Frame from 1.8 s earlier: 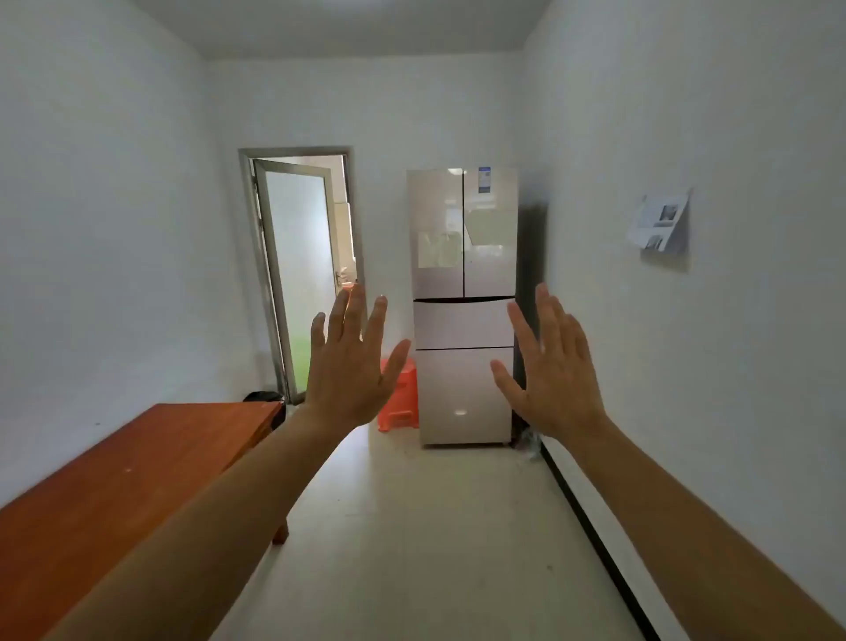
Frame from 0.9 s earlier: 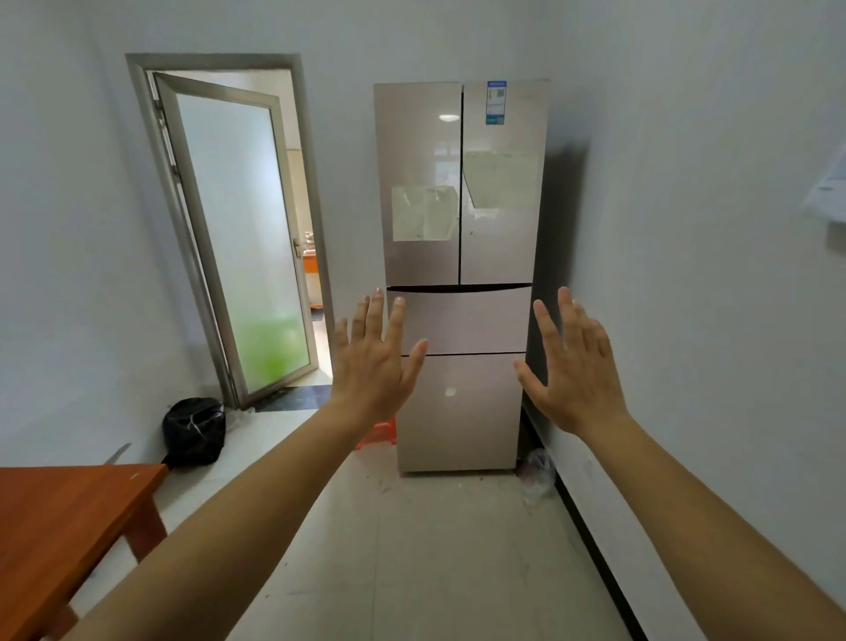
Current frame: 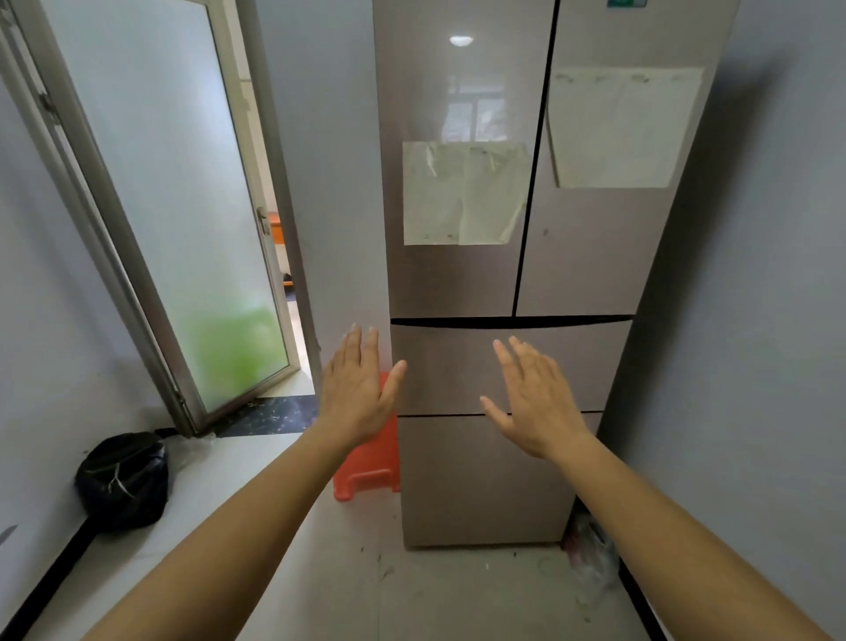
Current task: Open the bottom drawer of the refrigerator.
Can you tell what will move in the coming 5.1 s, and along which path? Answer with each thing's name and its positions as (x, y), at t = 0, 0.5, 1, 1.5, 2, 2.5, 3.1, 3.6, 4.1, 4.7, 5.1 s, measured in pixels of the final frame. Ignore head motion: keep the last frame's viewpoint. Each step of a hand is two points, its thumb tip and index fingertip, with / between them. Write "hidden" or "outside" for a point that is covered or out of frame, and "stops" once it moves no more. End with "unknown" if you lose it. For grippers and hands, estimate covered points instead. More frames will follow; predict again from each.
refrigerator compartment door: (502, 369) (502, 369) (509, 367) (512, 368) (525, 378) (572, 439) (678, 446) (689, 457) (720, 466) (635, 401) (635, 401)
left hand: (400, 361)/(371, 327) (419, 334)/(389, 312) (420, 325)/(395, 319) (418, 342)/(398, 345) (437, 366)/(424, 371) (544, 416)/(560, 439) (776, 453)/(711, 433) (730, 426)/(708, 416) (557, 405)/(530, 389) (479, 363)/(460, 356) (469, 345)/(474, 346)
right hand: (484, 396)/(503, 338) (471, 353)/(483, 327) (459, 355)/(468, 322) (453, 354)/(467, 342) (472, 352)/(494, 360) (606, 432)/(613, 416) outside outside (662, 431)/(683, 403) (516, 375)/(520, 371) (507, 353)/(507, 346)

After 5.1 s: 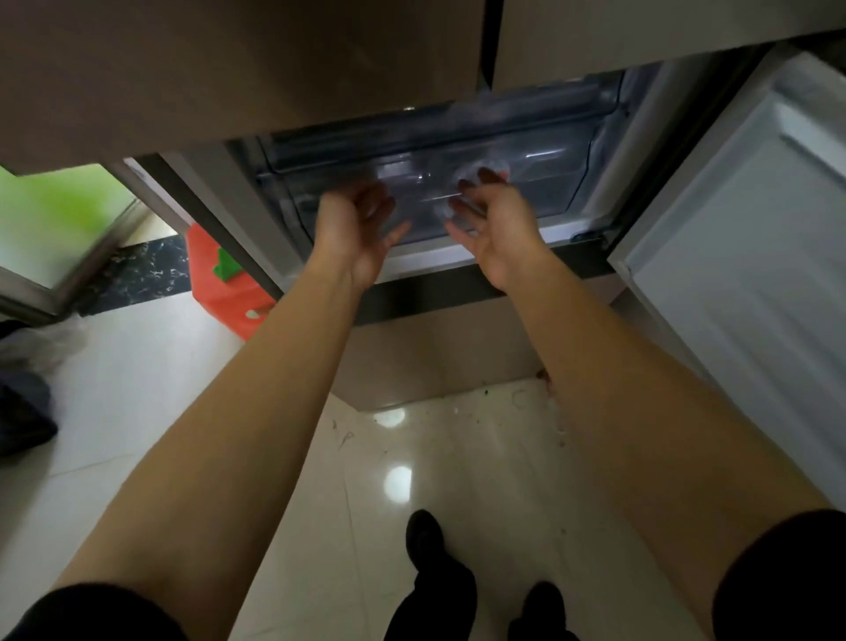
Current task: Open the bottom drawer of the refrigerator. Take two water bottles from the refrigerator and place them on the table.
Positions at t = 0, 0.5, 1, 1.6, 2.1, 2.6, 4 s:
clear plastic refrigerator drawer: (430, 188) (430, 188) (431, 186) (463, 240) (473, 277) (435, 297) (435, 297)
water bottle with red label: hidden hidden hidden (383, 225) (383, 225) (423, 272) (405, 232)
water bottle with red label: hidden hidden hidden (544, 202) (544, 202) (544, 202) (594, 140)
left hand: (371, 187)/(385, 186) (324, 142)/(373, 162) (345, 143)/(377, 166) (370, 247)/(395, 260) (380, 322)/(402, 330) (401, 251)/(378, 265) (419, 256)/(376, 208)
right hand: (469, 194)/(469, 174) (481, 138)/(470, 142) (474, 139)/(462, 158) (498, 230)/(484, 241) (517, 301)/(498, 313) (555, 218)/(553, 249) (532, 145)/(548, 190)

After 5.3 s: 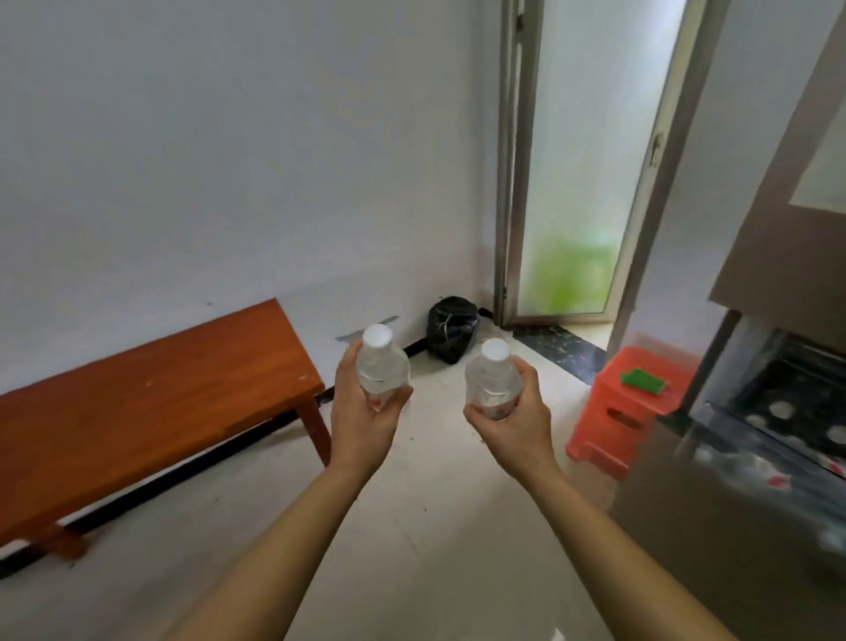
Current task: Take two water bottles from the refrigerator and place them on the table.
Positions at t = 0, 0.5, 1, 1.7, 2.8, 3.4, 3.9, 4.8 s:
water bottle with red label: (382, 370) (7, 386) outside outside (14, 349) outside outside hidden
water bottle with red label: (493, 381) (200, 367) (120, 321) (83, 328) (102, 359) (109, 364) (109, 364) hidden
left hand: (411, 387)/(366, 337) (59, 389)/outside (17, 335)/outside outside (26, 356)/(14, 343) outside outside (409, 323)/(426, 281)
right hand: (470, 413)/(500, 361) (152, 385)/(183, 335) (83, 324)/(101, 288) (39, 325)/(55, 298) (64, 350)/(68, 330) (53, 314)/(57, 293) (48, 263)/(62, 236) (452, 370)/(501, 345)

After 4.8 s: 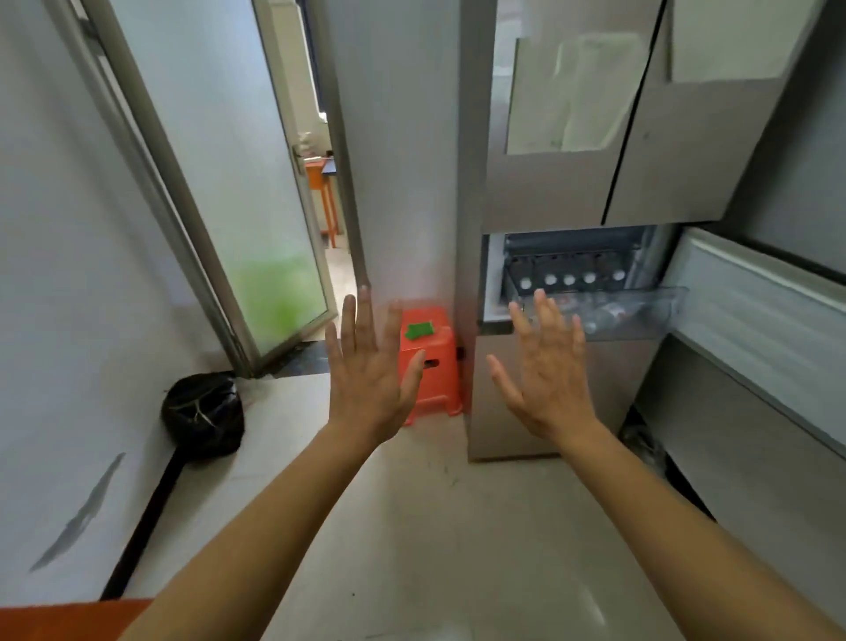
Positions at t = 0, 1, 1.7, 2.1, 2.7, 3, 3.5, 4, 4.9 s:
water bottle with red label: hidden (566, 300) (566, 300) (563, 301) (560, 307) (559, 298) (574, 263) (590, 252) (308, 442)
water bottle with red label: hidden hidden (614, 298) (610, 312) (608, 312) (608, 312) (623, 267) (638, 253) (389, 376)
left hand: (421, 352)/(393, 302) (606, 254)/(590, 232) (581, 296)/(567, 284) (565, 304)/(554, 290) (565, 304)/(554, 293) (566, 297)/(555, 292) (586, 272)/(570, 260) (607, 267)/(591, 245) (356, 440)/(292, 442)
right hand: (493, 359)/(519, 305) (659, 254)/(661, 237) (621, 288)/(609, 282) (616, 310)/(602, 308) unknown

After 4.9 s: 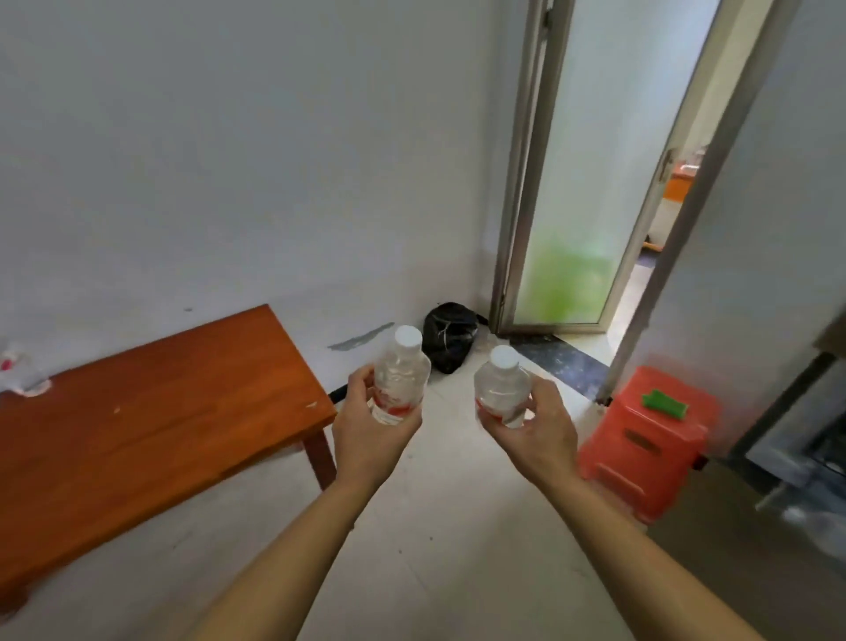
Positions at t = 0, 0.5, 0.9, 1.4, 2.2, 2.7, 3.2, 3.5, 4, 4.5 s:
water bottle with red label: (399, 377) (201, 367) (119, 333) (55, 335) (52, 341) (53, 344) (56, 348) (56, 348) hidden hidden
water bottle with red label: (502, 389) (293, 344) (204, 305) (132, 313) (103, 332) (106, 331) (106, 331) (106, 331) hidden hidden
left hand: (426, 404)/(384, 365) (227, 368)/(187, 344) (142, 328)/(96, 315) (71, 333)/(41, 321) (64, 338)/(37, 331) (65, 340)/(27, 340) (69, 287)/(66, 284) (136, 247)/(131, 226) (422, 314)/(432, 272) (751, 393)/(768, 347)
right hand: (479, 410)/(513, 376) (270, 355)/(299, 326) (186, 311)/(208, 287) (110, 319)/(136, 299) (85, 339)/(107, 321) (104, 339)/(128, 315) (136, 287)/(154, 269) (206, 266)/(228, 243) (495, 358)/(546, 328) (836, 464)/outside

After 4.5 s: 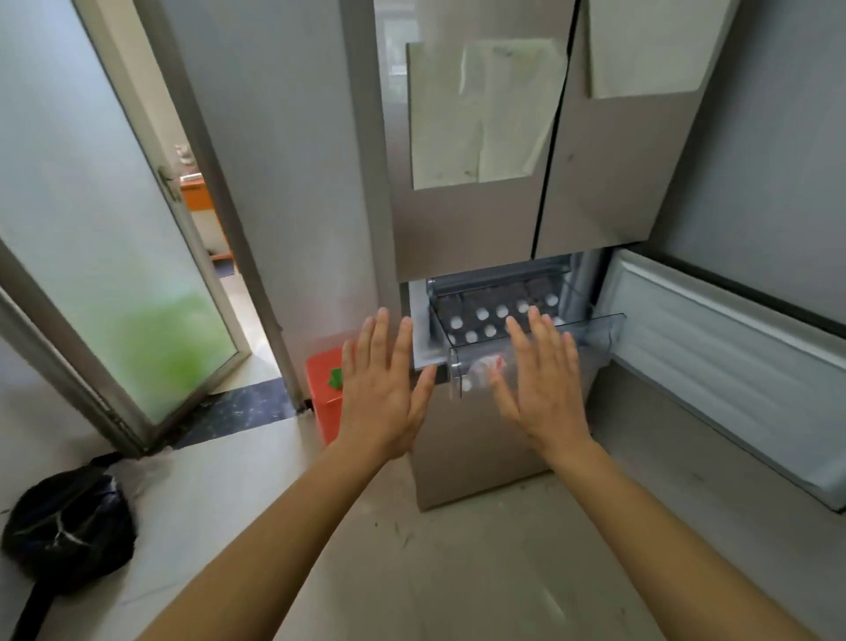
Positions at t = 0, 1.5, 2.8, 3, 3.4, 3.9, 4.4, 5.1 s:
water bottle with red label: (489, 370) (505, 352) (506, 340) (512, 330) (507, 326) (494, 323) (485, 300) (249, 444)
water bottle with red label: (550, 307) (550, 307) (567, 281) (572, 289) (570, 305) (563, 309) (533, 289) (351, 364)
left hand: (429, 365)/(404, 321) (512, 341)/(479, 329) (507, 338)/(494, 316) (513, 318)/(507, 311) (520, 315)/(499, 295) (514, 320)/(491, 312) (506, 298)/(478, 279) (301, 430)/(233, 413)
right hand: (494, 367)/(514, 321) (550, 321)/(555, 295) (572, 282)/(578, 281) (578, 271)/(582, 271) (561, 296)/(571, 290) (558, 322)/(563, 298) (529, 304)/(531, 269) (344, 392)/(344, 334)

